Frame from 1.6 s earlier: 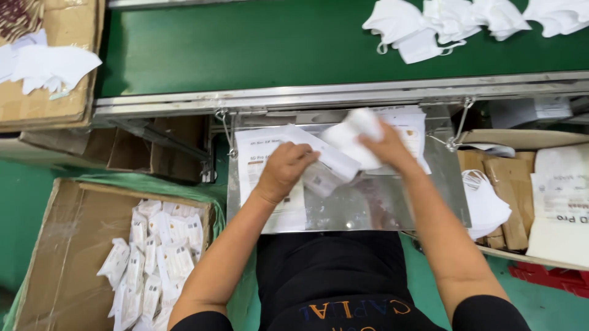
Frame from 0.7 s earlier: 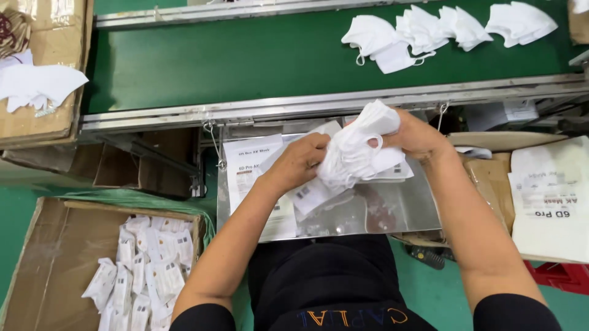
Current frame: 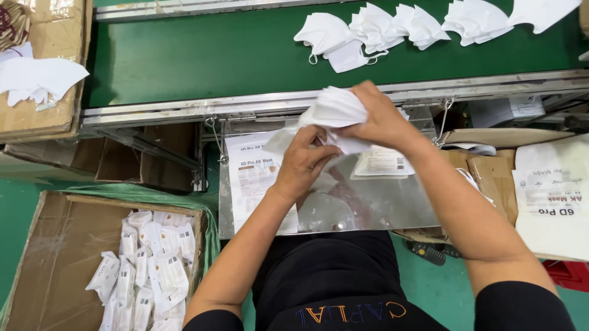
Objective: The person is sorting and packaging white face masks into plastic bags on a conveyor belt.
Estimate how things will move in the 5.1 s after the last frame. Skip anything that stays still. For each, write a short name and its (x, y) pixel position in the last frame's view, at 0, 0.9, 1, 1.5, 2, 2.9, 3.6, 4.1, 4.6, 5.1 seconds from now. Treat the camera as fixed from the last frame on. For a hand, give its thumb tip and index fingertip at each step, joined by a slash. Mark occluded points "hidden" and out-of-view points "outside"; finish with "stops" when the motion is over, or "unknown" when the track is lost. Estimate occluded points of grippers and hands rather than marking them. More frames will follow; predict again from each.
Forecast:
stack of white face masks: (333, 110) (348, 158) (347, 159) hidden hidden hidden hidden hidden hidden hidden
printed plastic mask bag: (308, 147) (332, 189) (335, 189) (339, 188) (325, 181) (328, 161) (323, 157) stops
stack of white face masks: (328, 37) (328, 37) (328, 37) (328, 37) (328, 37) (328, 37) (263, 39) (245, 49) (253, 66) (262, 58)
left hand: (334, 159)/(338, 151) (342, 173)/(334, 151) (344, 175)/(335, 151) (335, 160)/(332, 156) (327, 158)/(322, 159) (310, 119)/(300, 109) (258, 50)/(248, 44) (235, 42)/(247, 59) (247, 70)/(242, 64) (245, 46)/(253, 62)
right hand: (341, 132)/(341, 100) (364, 181)/(354, 168) (365, 181)/(356, 170) (348, 173)/(340, 169) (326, 168)/(326, 159) (354, 127)/(364, 123) (278, 82)/(276, 77) (271, 56)/(261, 47) (354, 46)/(356, 29) (293, 47)/(297, 40)

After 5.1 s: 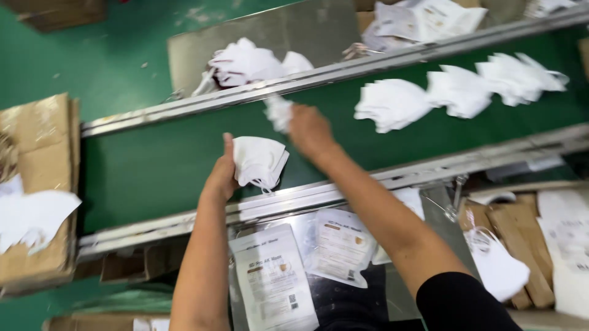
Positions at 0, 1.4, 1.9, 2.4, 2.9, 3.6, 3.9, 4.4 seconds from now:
stack of white face masks: (260, 161) (313, 158) (353, 97) (335, 131) (317, 152) (278, 155) (295, 175) (346, 192)
left hand: (240, 142)/(250, 150) (316, 158)/(297, 118) (265, 152)/(246, 137) (307, 165)/(288, 110) (312, 169)/(312, 132) (282, 165)/(270, 138) (261, 188)/(241, 170) (264, 250)/(262, 250)
right hand: (290, 134)/(292, 125) (308, 159)/(305, 120) (348, 94)/(331, 90) (320, 142)/(327, 127) (314, 174)/(317, 131) (277, 170)/(283, 135) (311, 175)/(311, 142) (361, 180)/(364, 157)

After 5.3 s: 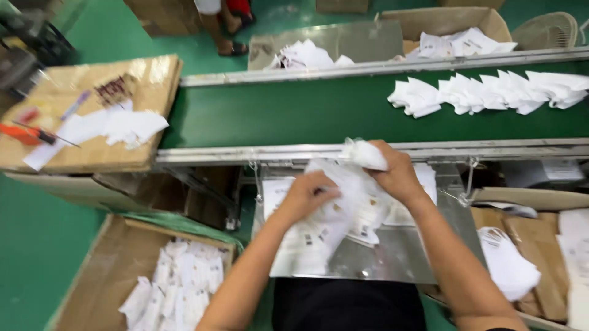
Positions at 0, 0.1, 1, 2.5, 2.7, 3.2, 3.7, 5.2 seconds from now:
stack of white face masks: (364, 154) (356, 179) (348, 162) (355, 205) (355, 205) hidden hidden hidden
printed plastic mask bag: (322, 221) (309, 216) (305, 191) (351, 225) (353, 224) (352, 218) (355, 223) (376, 202)
left hand: (337, 198)/(332, 190) (331, 194)/(328, 184) (349, 196)/(351, 192) (361, 217)/(353, 197) (362, 216)/(351, 198) (335, 203)/(333, 202) (335, 200)/(333, 203) (365, 180)/(362, 186)
right hand: (365, 172)/(364, 148) (371, 184)/(364, 156) (359, 183)/(349, 151) (371, 221)/(358, 209) (368, 220)/(358, 208) (353, 209)/(353, 196) (359, 228)/(362, 226) (405, 197)/(399, 181)

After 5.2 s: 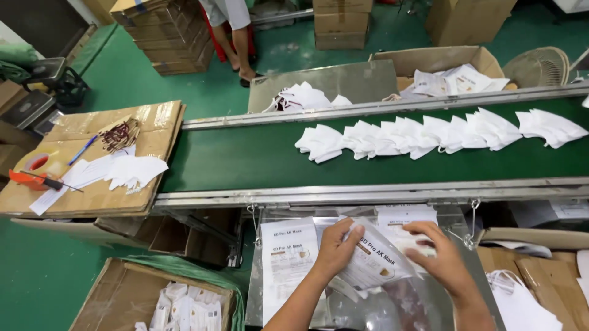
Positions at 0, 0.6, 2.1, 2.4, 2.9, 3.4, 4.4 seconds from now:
printed plastic mask bag: (373, 259) (360, 261) (421, 241) stops
stack of white face masks: (320, 143) (320, 143) (320, 143) (320, 143) (303, 102) (288, 93) (280, 109)
left hand: (363, 227)/(361, 233) (334, 232)/(336, 239) (300, 202)/(300, 197) (264, 151)/(258, 150) (301, 130)/(275, 144) (291, 157)/(284, 143) (273, 133)/(294, 151)
right hand: (406, 246)/(399, 228) (384, 269)/(385, 266) (402, 155)/(402, 148) (368, 145)/(380, 127) (347, 162)/(370, 135) (316, 154)/(333, 125) (331, 165)/(328, 157)

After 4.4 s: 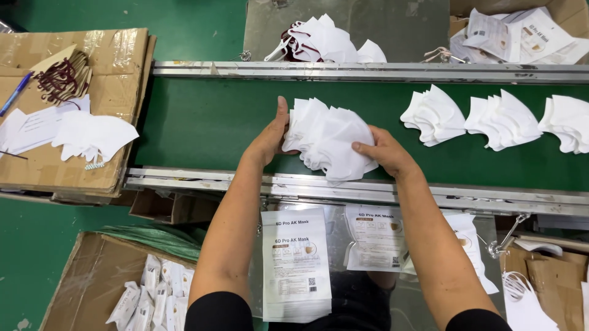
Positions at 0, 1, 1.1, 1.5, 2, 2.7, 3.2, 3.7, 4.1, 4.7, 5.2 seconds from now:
stack of white face masks: (329, 140) (356, 144) (348, 135) (414, 142) (448, 204) (367, 290) (363, 293) (377, 254) (355, 241) (409, 306) (374, 214)
printed plastic mask bag: (295, 267) (295, 267) (295, 267) (295, 267) (295, 267) (295, 267) (295, 267) (293, 259) (338, 308) (341, 323) (331, 278)
left hand: (280, 98)/(304, 119) (350, 167)/(352, 119) (346, 160)/(345, 112) (330, 178)/(321, 152) (356, 230)/(348, 215) (354, 305)/(363, 265) (355, 310)/(374, 278) (293, 233)/(290, 225) (338, 271)/(342, 264) (350, 262)/(348, 257) (382, 281)/(382, 274)
right hand: (352, 146)/(347, 132) (341, 168)/(352, 106) (341, 161)/(351, 108) (385, 164)/(386, 149) (403, 203)/(402, 187) (362, 315)/(369, 282) (350, 314)/(373, 276) (395, 262)/(396, 231) (359, 257)/(363, 221) (404, 278)/(400, 246) (384, 235)/(386, 206)

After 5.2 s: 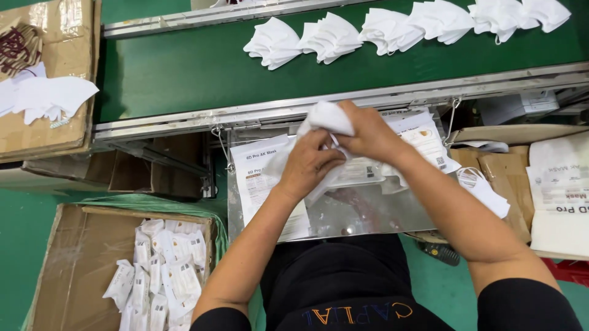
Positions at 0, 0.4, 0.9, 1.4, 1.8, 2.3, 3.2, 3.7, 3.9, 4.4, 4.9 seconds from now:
stack of white face masks: (329, 120) (343, 133) (336, 161) hidden hidden hidden hidden hidden hidden hidden hidden
printed plastic mask bag: (294, 165) (292, 161) (331, 195) (338, 195) (322, 197) (338, 189) (363, 150) (347, 143) stops
stack of white face masks: (273, 43) (273, 43) (273, 43) (273, 43) (273, 43) (273, 43) (273, 43) outside outside outside outside
single white face mask: hidden hidden hidden hidden hidden hidden hidden (356, 1) (356, 1) (356, 1) (297, 5)
left hand: (343, 171)/(342, 165) (343, 169)/(340, 157) (331, 175)/(320, 153) (332, 171)/(328, 169) (310, 169)/(307, 167) (331, 166)/(327, 165) (338, 135)/(321, 131) (214, 41)/(192, 38) (228, 65)/(203, 56) (249, 54)/(257, 68) (268, 66)/(240, 56)
right hand: (342, 137)/(339, 111) (356, 160)/(338, 125) (351, 177)/(344, 164) (348, 186)/(338, 178) (312, 177)/(313, 166) (331, 177)/(333, 172) (368, 61)/(379, 33) (323, 56)/(324, 37) (286, 50)/(292, 37) (264, 97)/(264, 58) (306, 55)/(309, 53)

